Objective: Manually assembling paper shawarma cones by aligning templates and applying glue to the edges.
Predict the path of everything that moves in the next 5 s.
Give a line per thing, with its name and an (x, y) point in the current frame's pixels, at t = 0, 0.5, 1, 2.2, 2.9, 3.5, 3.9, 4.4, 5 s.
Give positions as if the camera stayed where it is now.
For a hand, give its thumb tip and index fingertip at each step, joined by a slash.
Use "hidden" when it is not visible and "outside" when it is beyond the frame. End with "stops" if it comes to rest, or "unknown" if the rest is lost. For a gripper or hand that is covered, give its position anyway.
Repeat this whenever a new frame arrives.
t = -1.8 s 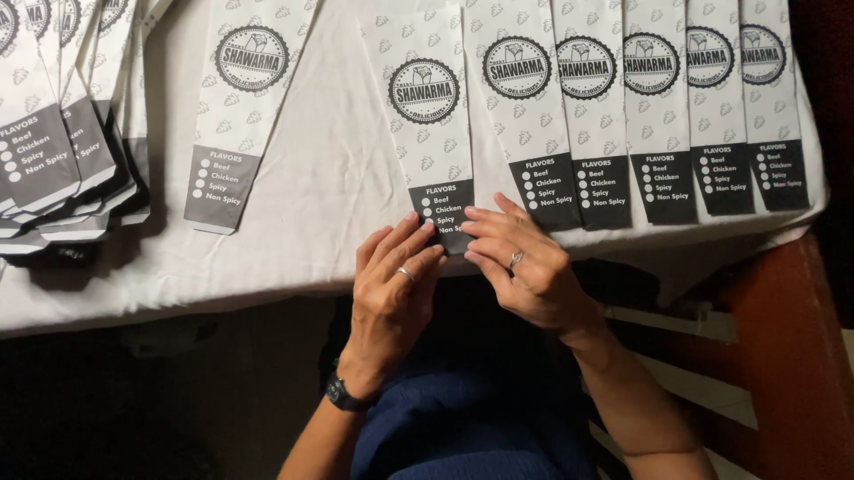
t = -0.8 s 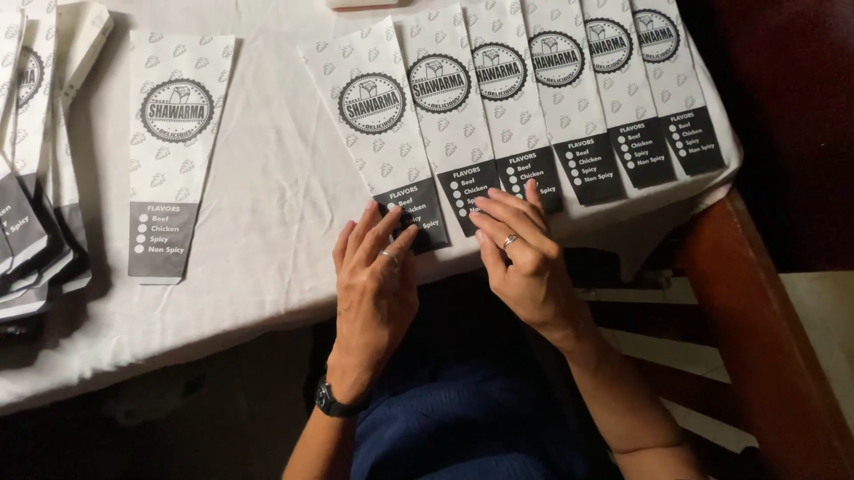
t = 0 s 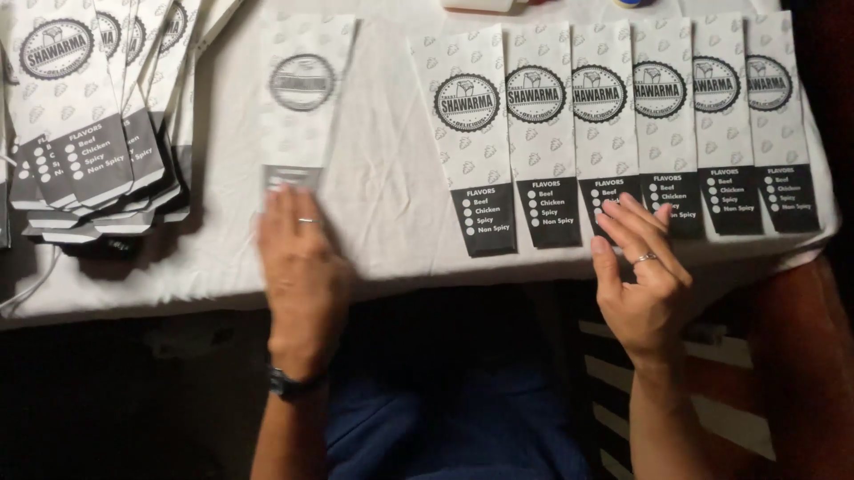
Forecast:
black and white shawarma wrapper: (298, 117) (376, 138) (384, 146) (410, 145) stops
black and white shawarma wrapper: hidden hidden hidden hidden (256, 107) (335, 152) (333, 151) (338, 151) (344, 149)
black and white shawarma wrapper: hidden hidden hidden (29, 109) (29, 109) (210, 142) (238, 151) (257, 147) (253, 146)
left hand: (313, 242)/(306, 189) (385, 269)/(378, 240) (389, 269)/(387, 261) (413, 261)/(424, 244) (325, 198)/(282, 158) (299, 221)/(283, 194) (301, 266)/(309, 240) (344, 273)/(346, 266) (290, 262)/(287, 240)
right hand: (593, 232)/(596, 216) (401, 274)/(397, 248) (402, 268)/(408, 265) (480, 254)/(484, 233) (467, 260)/(467, 244) (367, 274)/(364, 246) (358, 275)/(359, 250) (359, 274)/(366, 269) (371, 264)/(359, 257)

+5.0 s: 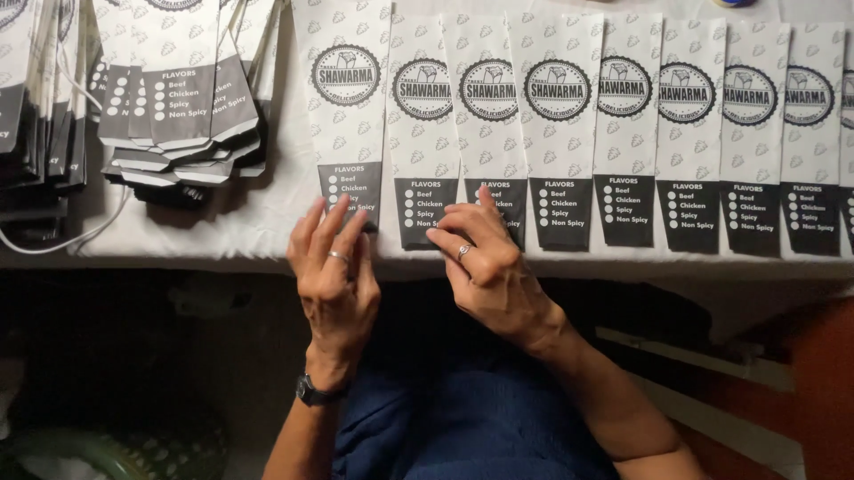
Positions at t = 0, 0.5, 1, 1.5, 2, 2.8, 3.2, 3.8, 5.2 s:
black and white shawarma wrapper: (347, 111) (370, 123) (368, 126) (369, 127) (378, 127) stops
black and white shawarma wrapper: (177, 31) (177, 31) (177, 31) (177, 31) (177, 39) (275, 68) (328, 137) (318, 120) (319, 126)
left hand: (362, 234)/(364, 211) (377, 251)/(368, 227) (356, 259)/(353, 242) (338, 235)/(345, 233) (258, 86)/(221, 120) (275, 132)/(282, 142) (327, 224)/(334, 200) (328, 204)/(321, 182) (299, 232)/(290, 227)
right hand: (441, 244)/(431, 236) (447, 249)/(434, 235) (368, 255)/(374, 246) (381, 243)/(386, 243) (386, 243)/(382, 246) (379, 246)/(382, 246) (383, 245)/(369, 235) (381, 249)/(367, 235) (322, 241)/(329, 240)

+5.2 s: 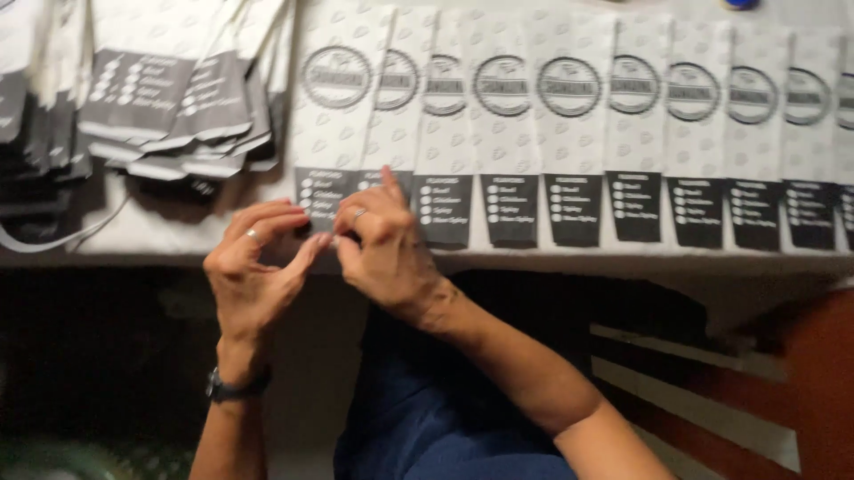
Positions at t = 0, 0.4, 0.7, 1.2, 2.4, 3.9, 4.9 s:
left hand: (313, 225)/(305, 220) (299, 223)/(311, 216) (310, 235)/(309, 227) (713, 172)/(728, 149) (812, 262)/(837, 227) (838, 223)/(848, 225) (803, 254)/(795, 220)
right hand: (334, 235)/(342, 233) (376, 193)/(370, 182) outside unknown

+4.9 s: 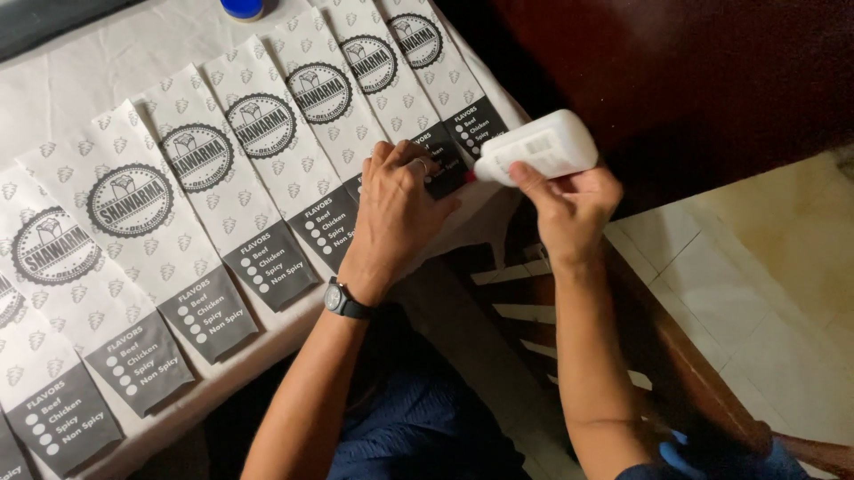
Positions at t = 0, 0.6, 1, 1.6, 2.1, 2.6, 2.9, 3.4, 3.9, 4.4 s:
white glue bottle with red tip: (536, 151) (523, 159) (547, 161) (459, 195) (462, 193) (518, 177) (457, 201) (398, 225) (418, 216) (466, 201)
left hand: (458, 203)/(433, 178) (427, 188)/(435, 178) (399, 192)/(405, 189) (406, 238)/(392, 206) (388, 225)/(397, 207) (378, 208)/(396, 203) (342, 241)/(339, 232) (353, 273)/(337, 244) (338, 259)/(338, 240) (314, 256)/(329, 243)
right hand: (504, 168)/(532, 148) (494, 177)/(522, 155) (518, 171)/(548, 153) (434, 218)/(456, 201) (441, 214)/(462, 195) (493, 193)/(523, 168) (435, 218)/(464, 186) (384, 254)/(405, 220) (403, 250)/(427, 216) (444, 217)/(475, 181)

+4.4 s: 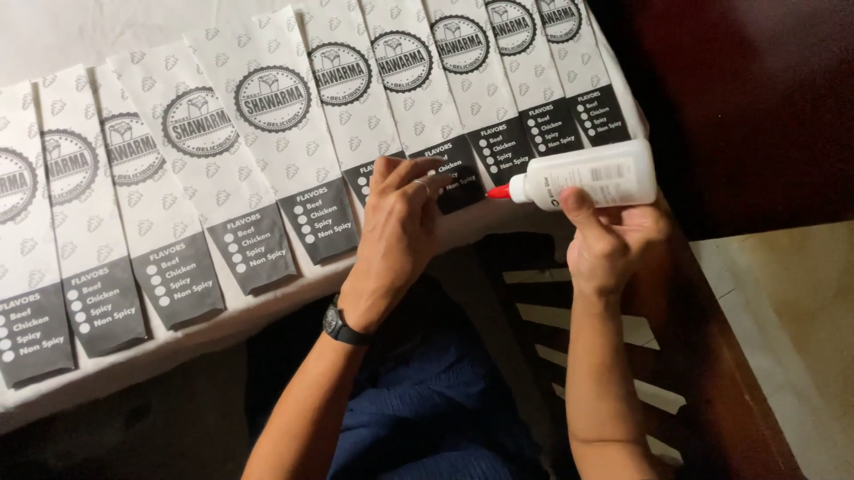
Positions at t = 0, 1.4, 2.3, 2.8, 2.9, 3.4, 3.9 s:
white glue bottle with red tip: (584, 177) (463, 198) (420, 208) (421, 211) (437, 210) (424, 212) (368, 227)
left hand: (431, 195)/(448, 185) (382, 215)/(391, 213) (333, 268)/(324, 248) (332, 264)/(323, 247) (330, 257)/(324, 247) (298, 252)/(321, 249) (261, 289)/(245, 275)
right hand: (558, 189)/(598, 161) (448, 229)/(476, 198) (402, 240)/(429, 198) (400, 240)/(427, 206) (412, 232)/(441, 200) (411, 240)/(439, 202) (358, 258)/(380, 217)

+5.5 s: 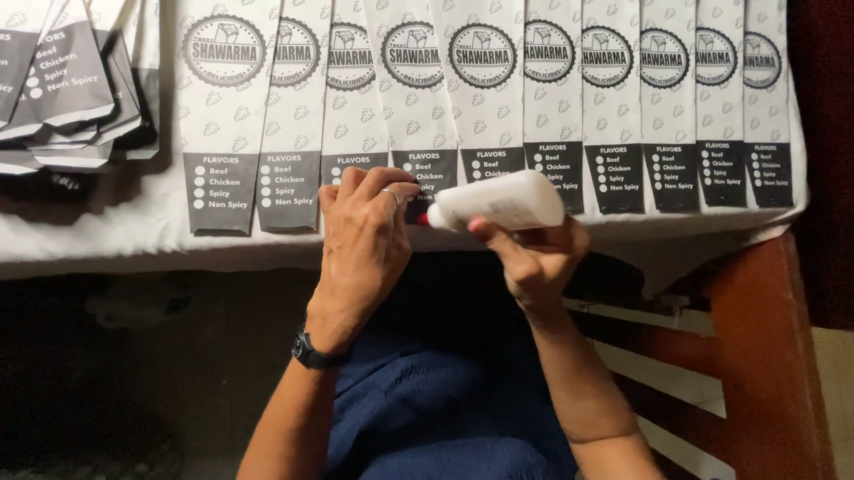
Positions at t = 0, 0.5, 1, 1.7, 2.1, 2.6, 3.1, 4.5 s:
white glue bottle with red tip: (495, 203) (498, 193) (407, 193) (410, 201) (471, 195) (328, 197) (386, 191) (267, 191)
left hand: (404, 195)/(417, 199) (348, 213)/(343, 206) (343, 248)/(339, 207) (324, 208)/(341, 206) (289, 204)/(292, 194) (268, 253)/(269, 211) (274, 221)/(270, 210) (210, 250)/(195, 214)
right hand: (473, 229)/(509, 197) (474, 216)/(514, 183) (393, 230)/(421, 204) (405, 230)/(433, 210) (449, 217)/(482, 192) (310, 233)/(345, 232) (363, 221)/(403, 230) (252, 227)/(266, 194)

